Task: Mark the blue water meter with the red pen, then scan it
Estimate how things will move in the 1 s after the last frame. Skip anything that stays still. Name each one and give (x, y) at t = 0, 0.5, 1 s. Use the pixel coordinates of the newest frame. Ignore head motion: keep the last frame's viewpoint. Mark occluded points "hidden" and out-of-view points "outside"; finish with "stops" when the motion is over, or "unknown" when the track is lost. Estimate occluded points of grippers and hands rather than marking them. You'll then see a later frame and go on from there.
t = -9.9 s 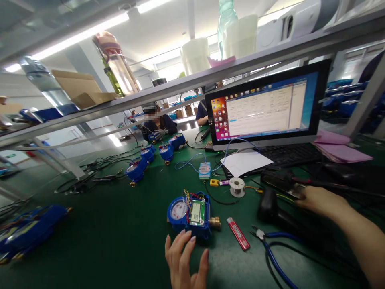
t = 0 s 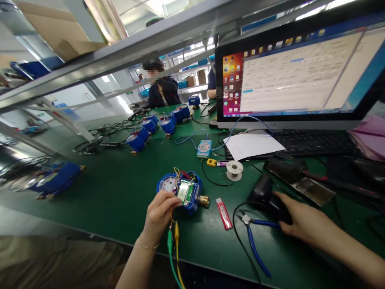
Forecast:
black barcode scanner: (268, 200) (251, 202) (229, 206)

